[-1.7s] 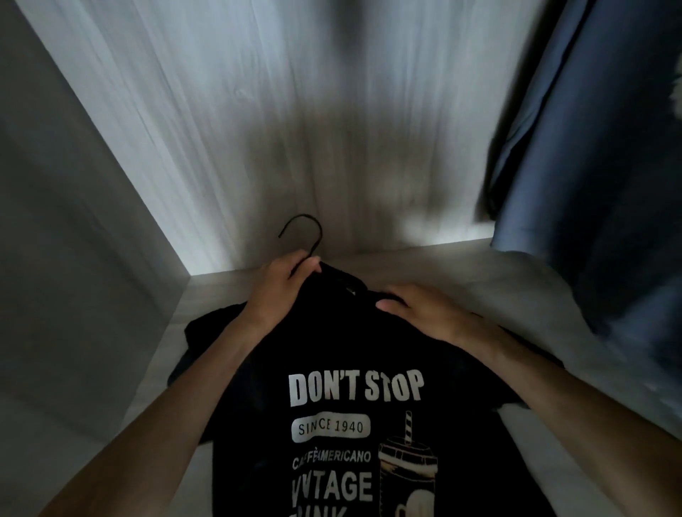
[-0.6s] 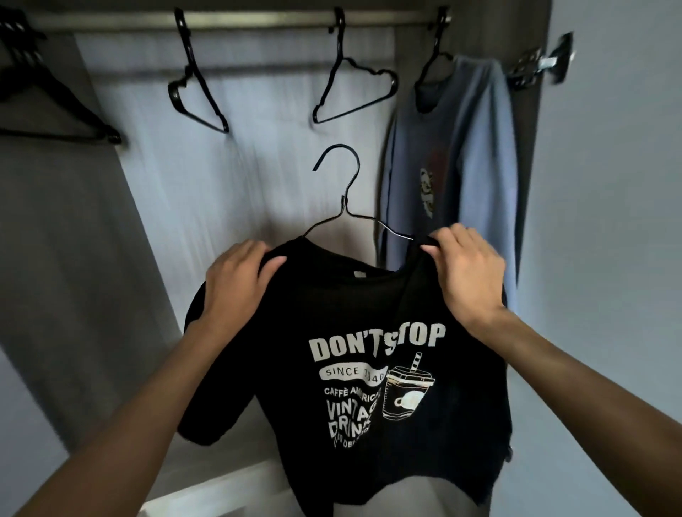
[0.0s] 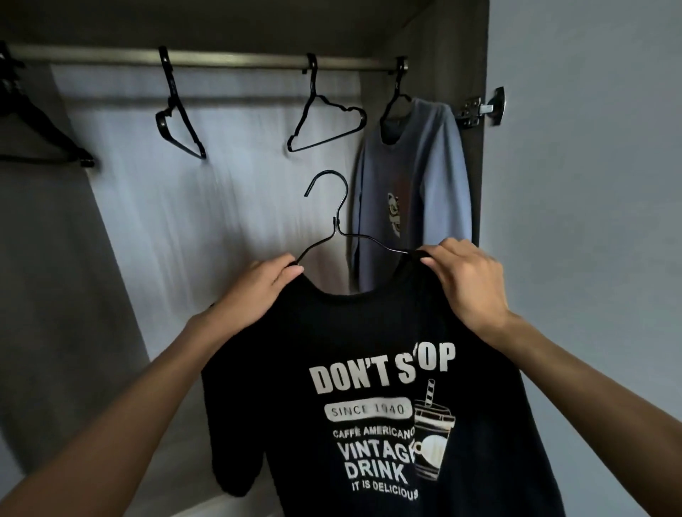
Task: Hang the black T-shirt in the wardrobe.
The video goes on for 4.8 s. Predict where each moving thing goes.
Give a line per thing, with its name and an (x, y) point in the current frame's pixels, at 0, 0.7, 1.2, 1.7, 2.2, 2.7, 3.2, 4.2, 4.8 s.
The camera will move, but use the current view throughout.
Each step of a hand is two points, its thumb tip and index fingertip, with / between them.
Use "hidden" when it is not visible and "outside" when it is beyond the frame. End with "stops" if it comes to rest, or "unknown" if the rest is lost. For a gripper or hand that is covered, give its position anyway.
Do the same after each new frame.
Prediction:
black printed T-shirt: (373, 410) (329, 407) (346, 404) (336, 409) (361, 417) (357, 422) (383, 405) (378, 397) (366, 375)
black wire hanger: (337, 231) (339, 244) (344, 253) (336, 249) (347, 261) (359, 261) (373, 245) (360, 238) (352, 212)
left hand: (302, 265)/(287, 278) (296, 266)/(278, 268) (298, 271)/(282, 276) (299, 270)/(284, 272) (289, 290)/(286, 315) (286, 302)/(278, 317) (283, 285)/(281, 289) (304, 274)/(299, 281) (296, 243)/(289, 253)
right hand: (427, 253)/(421, 250) (414, 291)/(419, 310) (422, 253)/(421, 267) (417, 299)/(412, 296) (408, 286)/(422, 291) (415, 285)/(424, 292) (426, 270)/(440, 282) (413, 261)/(428, 269) (436, 255)/(452, 265)

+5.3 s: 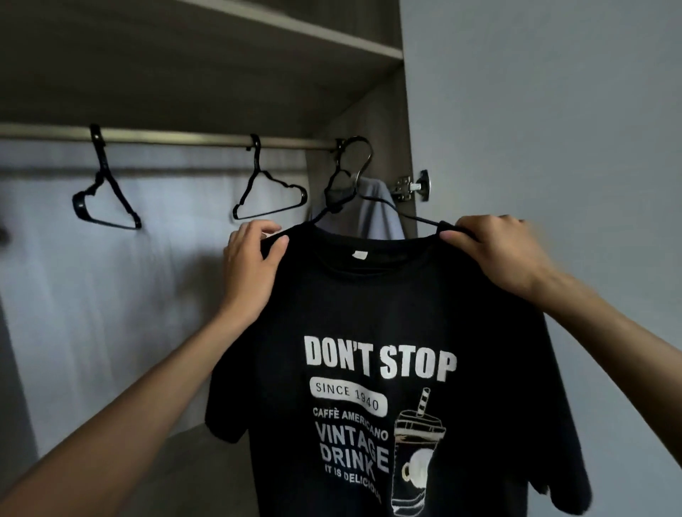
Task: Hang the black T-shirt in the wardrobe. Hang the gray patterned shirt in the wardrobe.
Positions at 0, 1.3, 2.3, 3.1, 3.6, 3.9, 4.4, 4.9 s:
black printed T-shirt: (378, 394) (333, 269) (341, 278) (337, 285) stops
black wire hanger: (355, 194) (319, 152) (331, 171) stops
left hand: (286, 240)/(285, 236) (295, 250)/(299, 240) (308, 251)/(312, 244) (349, 301)/(349, 290) (450, 393)/(447, 388) outside unknown
right hand: (443, 227)/(464, 244) (345, 154)/(354, 150) (356, 180)/(363, 178) (370, 277)/(387, 263) (483, 429)/(492, 432) outside unknown

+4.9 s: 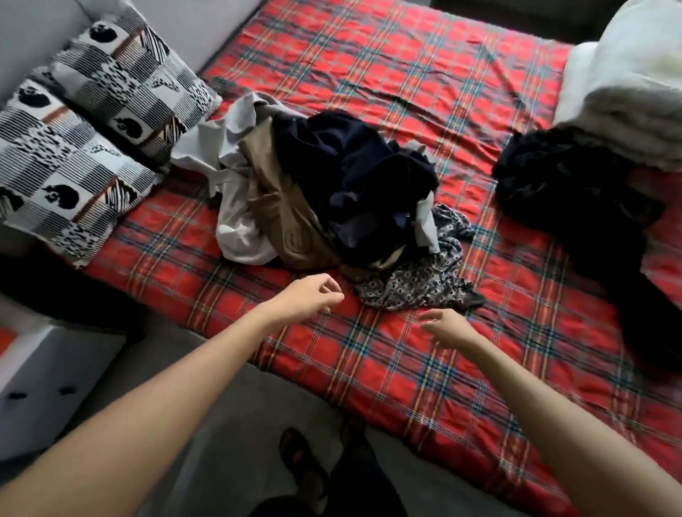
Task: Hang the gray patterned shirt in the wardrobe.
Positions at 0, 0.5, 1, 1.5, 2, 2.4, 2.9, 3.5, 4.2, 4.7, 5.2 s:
gray patterned shirt: (421, 275) (421, 275) (390, 206) (385, 95) hidden hidden hidden hidden hidden hidden hidden
left hand: (343, 296)/(340, 297) (340, 288)/(340, 292) (357, 253)/(334, 233) (335, 150)/(323, 139) unknown
right hand: (424, 326)/(417, 321) (386, 293)/(401, 287) (396, 209)/(388, 198) outside unknown

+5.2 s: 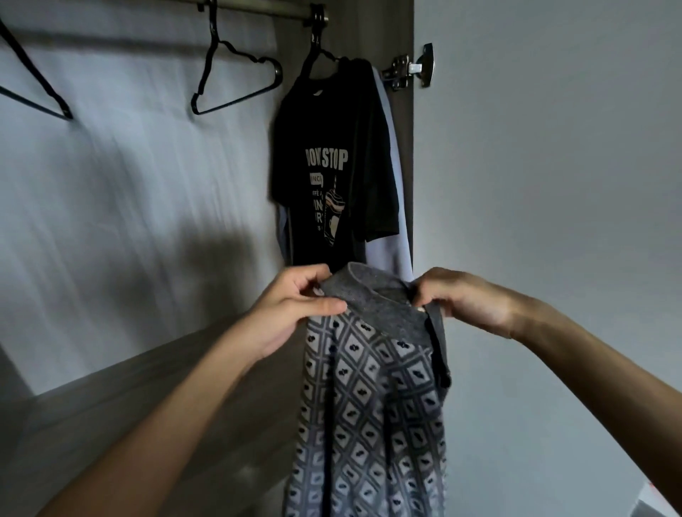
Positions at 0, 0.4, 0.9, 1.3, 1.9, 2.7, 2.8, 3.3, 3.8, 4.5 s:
gray patterned shirt: (373, 400) (316, 397) (319, 431) (318, 432) (263, 396) (203, 373) (195, 359) (219, 442) (225, 458) (218, 458)
left hand: (353, 311)/(346, 299) (323, 271)/(283, 269) (215, 352)/(225, 356) (213, 357)/(209, 354) (131, 356)/(146, 362) outside outside (155, 392)/(154, 372) (152, 402)/(155, 406) (216, 245)/(218, 246)
right hand: (412, 305)/(411, 312) (398, 356)/(394, 354) (388, 304)/(365, 305) (365, 303)/(361, 302) (347, 241)/(349, 263) (300, 211)/(286, 208) (276, 216)/(266, 206) (266, 358)/(260, 341) (270, 355)/(271, 357) (257, 238)/(253, 238)

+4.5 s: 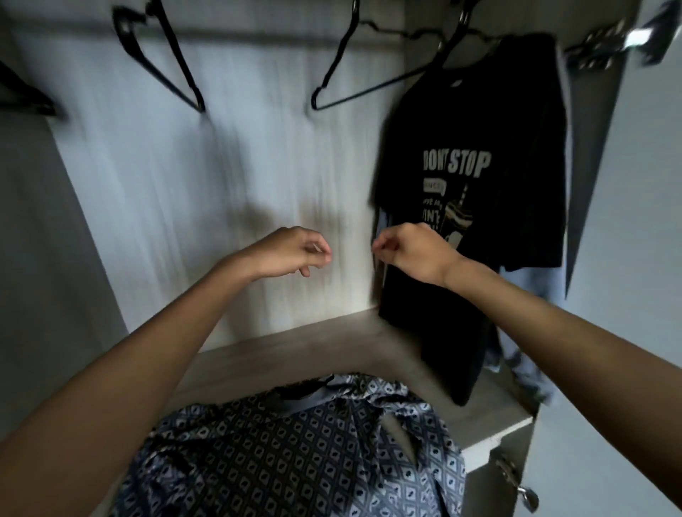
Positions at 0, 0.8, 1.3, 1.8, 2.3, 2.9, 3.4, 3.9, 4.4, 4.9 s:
gray patterned shirt: (304, 453) (304, 453) (304, 453) (304, 453) (304, 453) (304, 453) (301, 412) (296, 378) (268, 375) (257, 376)
black wire hanger: (368, 48) (357, 30) (338, 19) (367, 106) (331, 330) (349, 344) (359, 336) (313, 340) (278, 349) (259, 341)
left hand: (334, 255)/(333, 255) (325, 116)/(322, 123) (309, 145)/(305, 152) (323, 190)/(318, 178) (289, 337)/(274, 348) (273, 371)/(268, 374) (276, 382)/(273, 387) (281, 353)/(280, 359) (268, 342)/(267, 350) (251, 326)/(255, 343)
right hand: (377, 251)/(373, 251) (400, 55)/(433, 26) (381, 45)/(380, 45) (390, 176)/(413, 187) (388, 359)/(393, 369) (343, 326)/(356, 343) (354, 312)/(363, 324) (303, 320)/(318, 333) (317, 347)/(324, 350) (312, 352)/(304, 345)

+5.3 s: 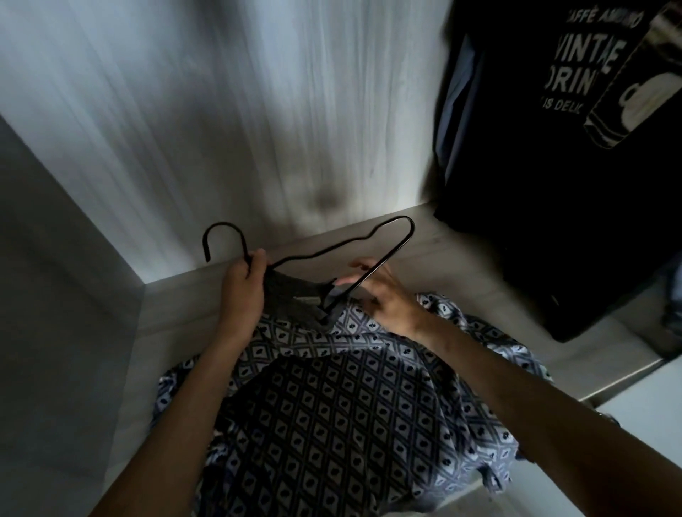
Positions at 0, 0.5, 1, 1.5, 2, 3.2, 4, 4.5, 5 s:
gray patterned shirt: (336, 405) (341, 406) (346, 395) (341, 395) (336, 396) (330, 352) (498, 441) hidden hidden
black wire hanger: (279, 264) (261, 268) (277, 279) (281, 264) (294, 260) (319, 194) (540, 30) hidden hidden
left hand: (259, 249)/(277, 270) (244, 256)/(254, 282) (271, 267)/(269, 287) (285, 241)/(280, 264) (299, 237)/(293, 251) (248, 230)/(235, 244) (316, 158)/(265, 200) unknown
right hand: (366, 302)/(339, 278) (372, 310)/(378, 298) (400, 262)/(407, 261) (386, 270)/(391, 268) (363, 279)/(367, 265) (407, 220)/(413, 218) outside unknown

